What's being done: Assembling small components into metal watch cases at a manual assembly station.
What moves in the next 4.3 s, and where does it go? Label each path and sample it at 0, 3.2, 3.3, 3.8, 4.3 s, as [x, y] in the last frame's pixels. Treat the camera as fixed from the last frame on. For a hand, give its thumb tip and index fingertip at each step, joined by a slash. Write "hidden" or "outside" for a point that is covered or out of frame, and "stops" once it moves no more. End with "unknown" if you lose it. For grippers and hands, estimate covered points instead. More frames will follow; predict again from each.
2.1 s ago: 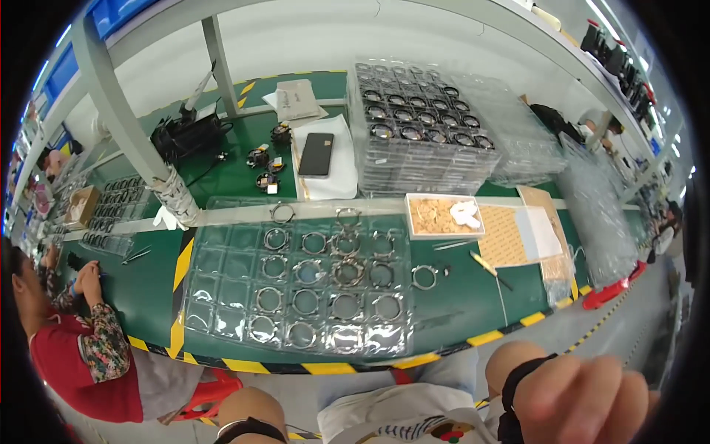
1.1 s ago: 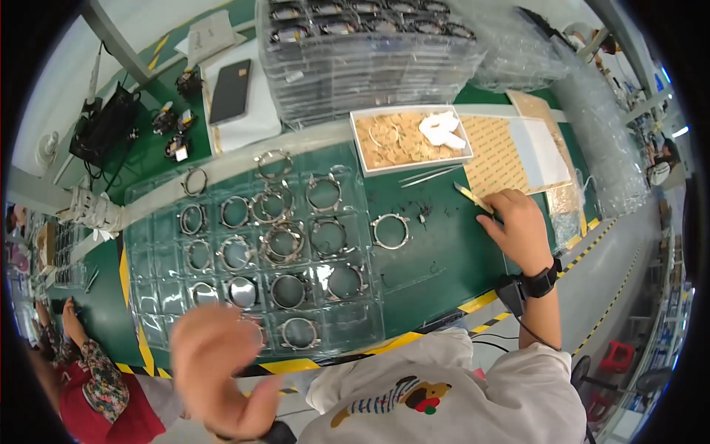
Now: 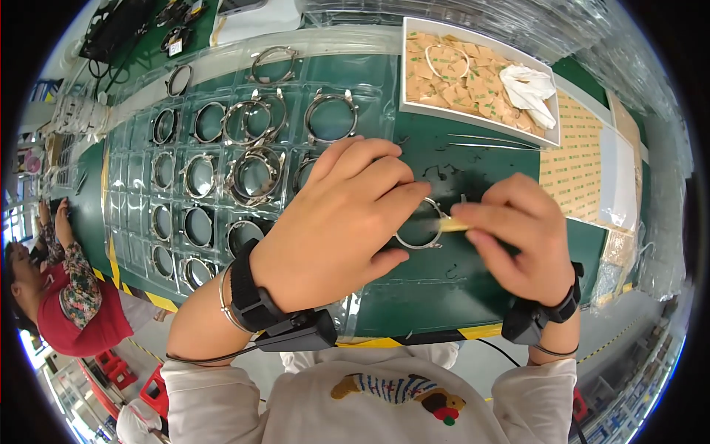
craft knife with yellow and black handle: [464, 225] [444, 229] [443, 229] [443, 222] [446, 219]
left hand: [390, 251]/[424, 194] [404, 242]/[423, 200] [403, 242]/[423, 200] [404, 241]/[420, 201] [383, 241]/[385, 197]
right hand: [476, 227]/[458, 210] [452, 230]/[430, 214] [451, 231]/[429, 214] [451, 229]/[429, 212] [449, 225]/[442, 206]

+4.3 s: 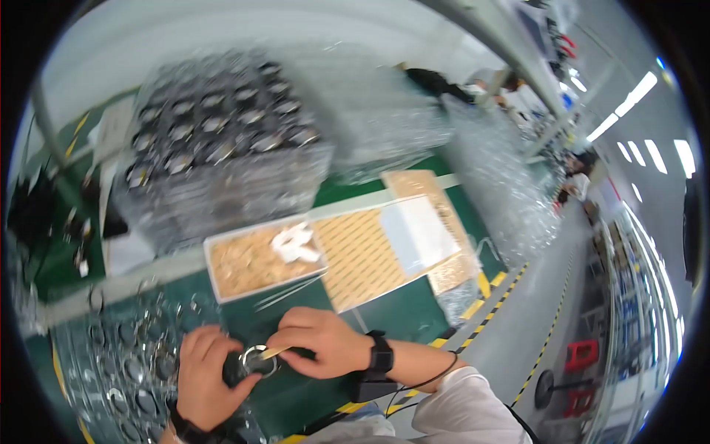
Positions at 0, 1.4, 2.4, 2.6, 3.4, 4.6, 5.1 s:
craft knife with yellow and black handle: [283, 350] [309, 299] [311, 335] [297, 364] [293, 371] stops
silver metal watch case: [259, 362] [281, 365] [283, 363] [278, 369] stops
left hand: [255, 378]/[240, 353] [246, 350]/[248, 345] [276, 384]/[272, 348] [279, 384]/[269, 348] [280, 382]/[267, 356] stops
right hand: [286, 352]/[272, 344] [304, 301]/[296, 290] [310, 339]/[297, 331] [303, 367]/[287, 360] [300, 372]/[285, 367] stops

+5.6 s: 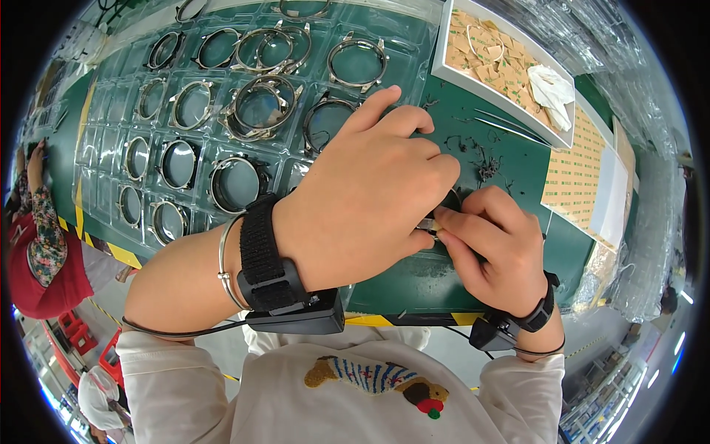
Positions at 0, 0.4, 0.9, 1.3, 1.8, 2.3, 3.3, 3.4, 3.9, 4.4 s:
craft knife with yellow and black handle: [440, 228] [440, 228] [453, 209] [494, 232] [501, 228] [510, 221] [546, 184] [543, 185] [540, 177] [552, 165]
silver metal watch case: [437, 218] [437, 217] [438, 217] [467, 207] [462, 207] [457, 206] [452, 207] [449, 208] [442, 227] [434, 227]
right hand: [450, 231]/[441, 217] [451, 229]/[442, 216] [457, 221]/[451, 203] [448, 234]/[456, 211] [460, 223]/[466, 220] [466, 218]/[476, 206] [524, 177]/[524, 182] [520, 174]/[521, 175] [525, 166]/[525, 164] [542, 161]/[544, 139]

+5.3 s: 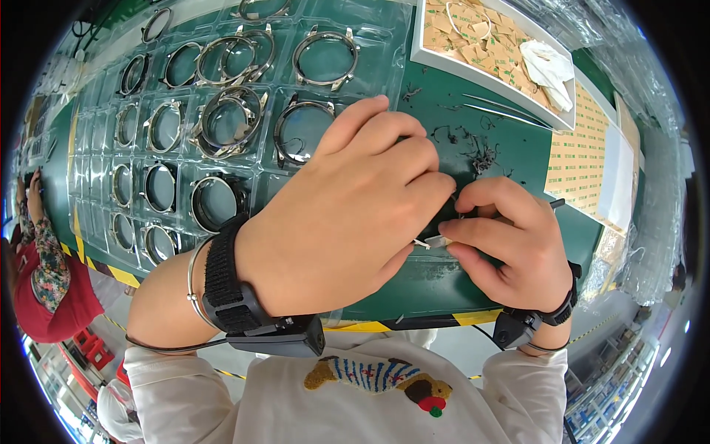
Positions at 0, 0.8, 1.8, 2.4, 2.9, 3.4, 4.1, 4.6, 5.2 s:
craft knife with yellow and black handle: [464, 236] [458, 231] [449, 232] [505, 203] [451, 228] [450, 233] [446, 225] [443, 230] [447, 225]
left hand: [388, 239]/[442, 189] [402, 240]/[443, 197] [406, 237]/[439, 201] [403, 235]/[439, 182] [400, 234]/[445, 187] [406, 235]/[433, 193] unknown
right hand: [461, 247]/[451, 231] [459, 241]/[451, 226] [455, 238]/[445, 229] [491, 214]/[490, 199] [449, 235]/[442, 220] [443, 235]/[435, 222] [442, 228]/[434, 221] [445, 234]/[435, 222] [446, 231]/[439, 224]

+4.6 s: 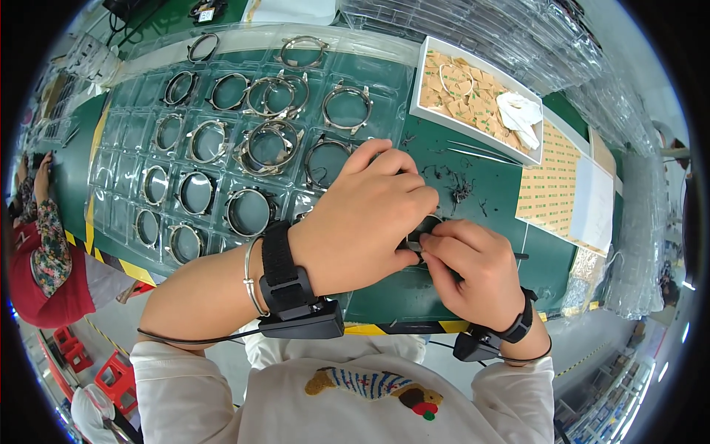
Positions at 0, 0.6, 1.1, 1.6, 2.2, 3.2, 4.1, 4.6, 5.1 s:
craft knife with yellow and black handle: [430, 249] [434, 244] [433, 244] [432, 246] [431, 239] [438, 238] [464, 243] [457, 240] [459, 240]
silver metal watch case: hidden [424, 238] [423, 237] [425, 235] [429, 228] [426, 226] [382, 206] [373, 198] [376, 200]
right hand: [432, 252]/[424, 242] [433, 250]/[428, 243] [432, 251]/[427, 244] [432, 246]/[425, 239] [434, 243]/[429, 236] [433, 237]/[425, 231] [393, 232]/[390, 212] [383, 225]/[378, 206] [386, 230]/[383, 212]

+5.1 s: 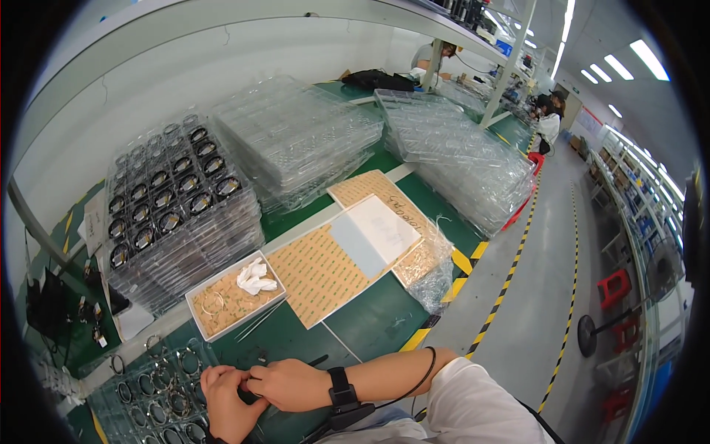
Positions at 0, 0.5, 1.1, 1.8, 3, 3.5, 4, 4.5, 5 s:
craft knife with yellow and black handle: [314, 362] [311, 346] [317, 360] [276, 378] [291, 317] [286, 334] [278, 340] [288, 361] [296, 379]
silver metal watch case: [248, 387] [256, 383] [256, 392] [270, 377] [262, 374] outside outside hidden hidden
silver metal watch case: hidden hidden hidden hidden hidden [229, 420] [229, 420] [262, 388] [278, 382]
left hand: [266, 398]/[247, 380] [269, 400]/[251, 379] [266, 404]/[250, 381] [272, 391]/[256, 372] [252, 389]/[252, 371] outside/[239, 441] [232, 439]/[224, 431] [251, 400]/[251, 396] [274, 394]/[253, 362]
right hand: [269, 396]/[256, 390] [276, 394]/[259, 391] [275, 398]/[259, 393] [281, 379]/[271, 380] [280, 317]/[278, 312] [275, 335]/[273, 331] [272, 345]/[266, 339] [280, 373]/[267, 369] [297, 385]/[279, 386]

